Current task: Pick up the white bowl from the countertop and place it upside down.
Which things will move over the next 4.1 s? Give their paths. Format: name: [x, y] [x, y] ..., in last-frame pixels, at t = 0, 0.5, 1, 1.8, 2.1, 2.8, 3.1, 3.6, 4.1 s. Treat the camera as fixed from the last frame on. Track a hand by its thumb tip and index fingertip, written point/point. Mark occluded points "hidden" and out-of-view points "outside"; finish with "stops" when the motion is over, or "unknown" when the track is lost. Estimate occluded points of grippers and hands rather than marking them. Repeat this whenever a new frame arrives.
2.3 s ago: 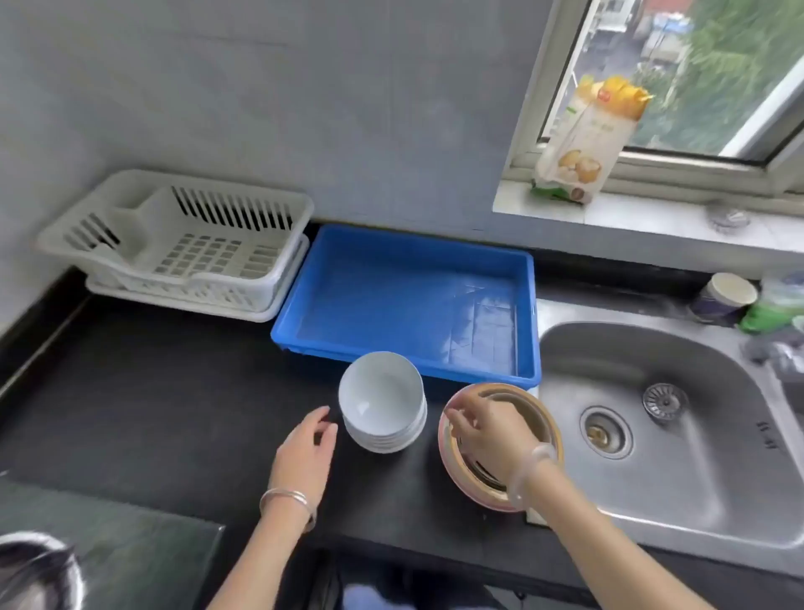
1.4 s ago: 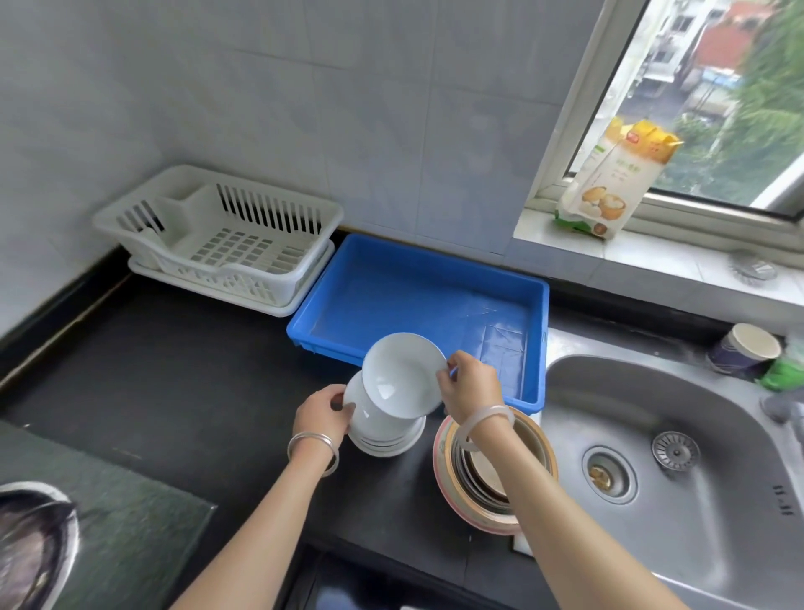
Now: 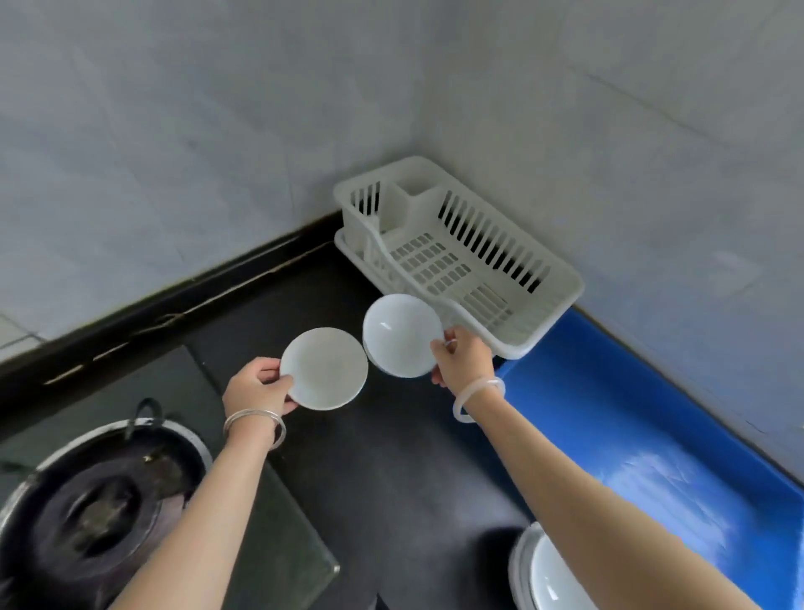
small white bowl: [403, 335] [328, 294] [321, 284] [306, 260] stops
small white bowl: [324, 369] [259, 320] [253, 307] [248, 293] stops
small white bowl: [559, 579] [559, 579] [559, 579] [559, 579] [559, 579] [559, 579] [559, 579] [568, 578] [631, 577]
left hand: [287, 381]/[287, 365] [232, 339]/[226, 328] [230, 324]/[221, 316] [233, 312]/[223, 308] [233, 313]/[224, 306] [374, 388]/[378, 379] [536, 517]/[531, 495] [538, 549]/[539, 525] [534, 546]/[539, 536]
right hand: [441, 341]/[438, 344] [358, 303]/[356, 303] [342, 294]/[349, 295] [319, 277]/[329, 272] [320, 273]/[328, 271] [457, 342]/[443, 347] [600, 518]/[590, 508] [624, 573]/[627, 569] [686, 580]/[684, 591]

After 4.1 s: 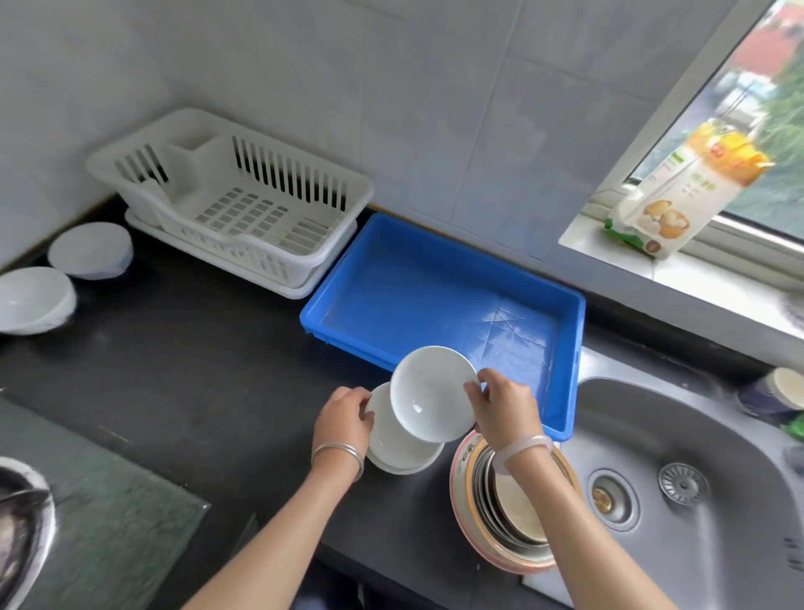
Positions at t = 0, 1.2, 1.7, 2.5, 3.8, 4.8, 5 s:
small white bowl: [435, 394] [238, 315] [175, 296] [159, 292] [141, 280] stops
small white bowl: [397, 434] [165, 361] [88, 346] [80, 342] stops
pale white bowl: hidden [380, 433] [380, 433] [380, 433] [380, 433] [403, 423] [409, 415]
left hand: [367, 408]/[372, 400] [123, 384]/[128, 371] [48, 374]/[49, 365] [60, 371]/[51, 365] [197, 378]/[201, 367] [362, 435]/[362, 412] [365, 433]/[366, 410]
right hand: [469, 377]/[474, 386] [276, 304]/[273, 312] [212, 295]/[207, 298] [182, 306]/[196, 301] [274, 305]/[270, 314] [439, 391]/[441, 384] [449, 389]/[447, 384]

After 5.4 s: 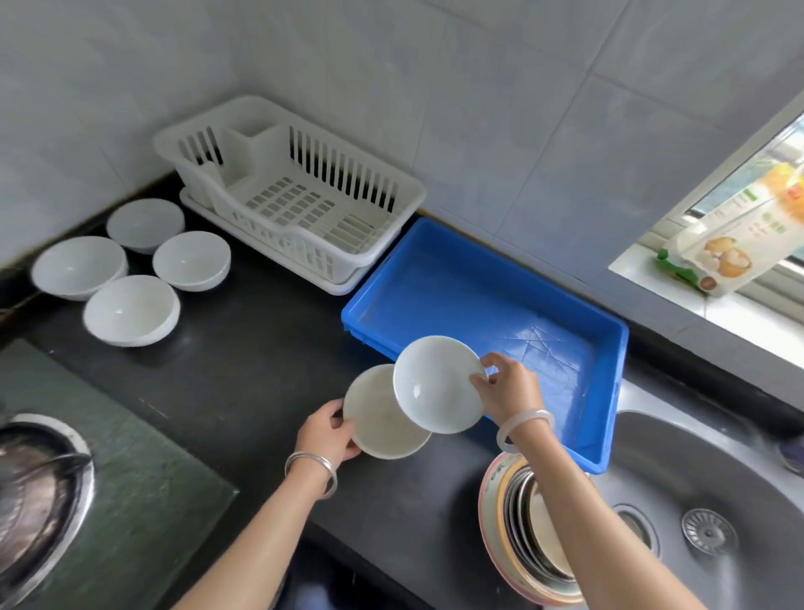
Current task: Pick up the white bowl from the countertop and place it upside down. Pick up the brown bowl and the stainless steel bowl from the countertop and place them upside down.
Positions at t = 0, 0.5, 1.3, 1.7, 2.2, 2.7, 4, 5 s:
pale white bowl: [440, 384] [317, 322] [251, 296] stops
larger cream-white bowl: [382, 414] [237, 372] [193, 359] [192, 360] [186, 354] stops
small brown bowl: [548, 528] [548, 528] [548, 528] [548, 528] [548, 528] [548, 528] [596, 528] [461, 389]
brown bowl: hidden hidden hidden hidden hidden hidden [549, 546] [381, 414]
left hand: [352, 421]/[352, 399] [197, 403]/[193, 381] [157, 394]/[150, 377] [154, 392]/[149, 379] [175, 407]/[168, 401] [470, 439]/[475, 428] [541, 490]/[540, 492] [339, 421]/[341, 429]
right hand: [475, 374]/[474, 369] [356, 315]/[356, 308] [287, 302]/[292, 292] [285, 303]/[287, 297] [299, 307]/[301, 303] [549, 440]/[541, 434] [623, 504]/[635, 508] [489, 392]/[493, 389]

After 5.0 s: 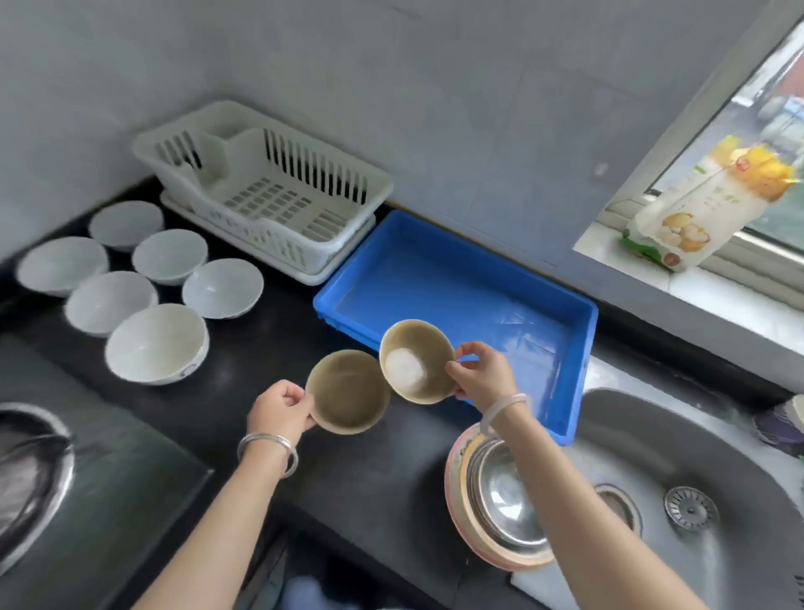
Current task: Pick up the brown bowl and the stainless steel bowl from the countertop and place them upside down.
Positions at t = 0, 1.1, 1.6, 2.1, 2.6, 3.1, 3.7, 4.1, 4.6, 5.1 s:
small brown bowl: [417, 361] [267, 330] stops
brown bowl: [347, 391] [223, 395] stops
small stainless steel bowl: [509, 497] [509, 497] [509, 497] [509, 497] [522, 492] [560, 484] [580, 464] [495, 394] [342, 367] [326, 369]
stainless steel bowl: hidden hidden hidden hidden hidden [505, 503] [511, 473] [422, 418] [296, 441] [278, 442]
left hand: [306, 399]/[306, 405] [184, 414]/[183, 409] [184, 411]/[194, 405] [422, 426]/[429, 415] [481, 447]/[492, 436] [492, 451]/[492, 438] [482, 434]/[488, 440] [379, 403]/[383, 404] [253, 441]/[256, 437] [234, 447]/[238, 441]
right hand: [450, 366]/[453, 362] [296, 337]/[303, 326] [311, 328]/[311, 324] [505, 415]/[496, 412] [553, 469]/[555, 467] [587, 476]/[602, 482] [604, 462]/[614, 462] [523, 398]/[528, 392] [377, 367]/[380, 362] [357, 370]/[361, 365]

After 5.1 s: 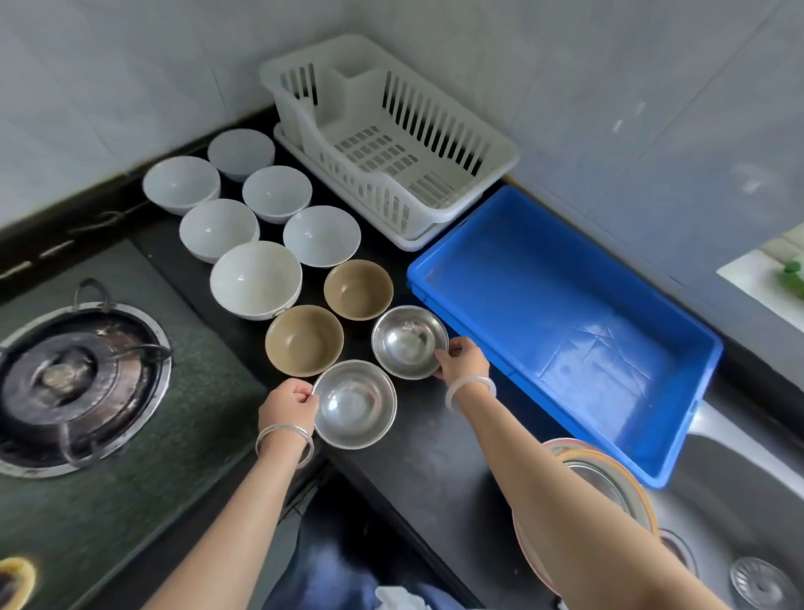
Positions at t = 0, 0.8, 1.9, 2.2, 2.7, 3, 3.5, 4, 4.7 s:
small stainless steel bowl: [601, 524] [601, 524] [603, 529] [639, 537] [668, 540] [683, 539] [689, 464] [499, 399] [472, 391]
wide stainless steel bowl: hidden hidden hidden [610, 554] [610, 554] [622, 547] [600, 485] [453, 481] [429, 478]
left hand: [312, 398]/[316, 393] [336, 388]/[335, 370] [554, 482]/[555, 462] [561, 492]/[556, 466] [560, 472]/[566, 459] [582, 459]/[580, 457] [537, 409]/[546, 409] [406, 435]/[414, 432] [390, 435]/[397, 433]
right hand: [438, 350]/[443, 346] [513, 373]/[501, 374] [650, 539]/[644, 528] [683, 542]/[676, 561] [710, 558]/[697, 561] [727, 561]/[713, 559] [716, 479]/[713, 480] [533, 396]/[525, 393] [507, 399]/[500, 405]

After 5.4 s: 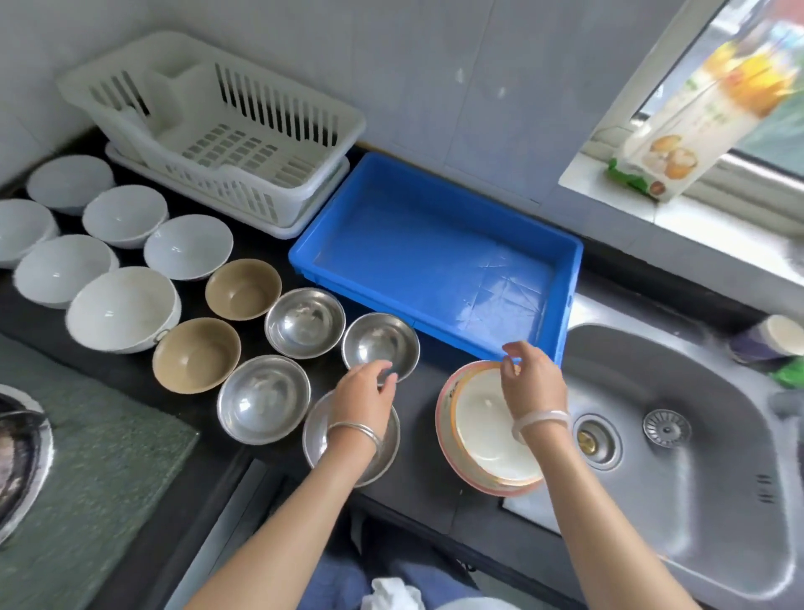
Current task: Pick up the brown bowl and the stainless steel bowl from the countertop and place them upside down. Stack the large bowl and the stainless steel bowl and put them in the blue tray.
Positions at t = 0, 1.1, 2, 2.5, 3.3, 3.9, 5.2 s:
large orange-rimmed bowl: [498, 425] [494, 412] [593, 516] [587, 512] [585, 515] [585, 515] hidden
large pink-rimmed elephant bowl: [477, 447] [477, 447] [477, 447] [477, 447] [481, 413] [488, 390] [386, 219]
left hand: [390, 370]/[388, 359] [456, 359]/[462, 358] [558, 451]/[557, 450] [552, 458]/[554, 445] [436, 411]/[431, 360] [412, 359]/[426, 338] [343, 234]/[355, 225]
right hand: [509, 359]/[505, 348] [548, 423]/[546, 439] [648, 549]/[637, 555] [634, 533]/[629, 536] [516, 399]/[514, 397] [530, 375]/[521, 374] [427, 253]/[426, 250]

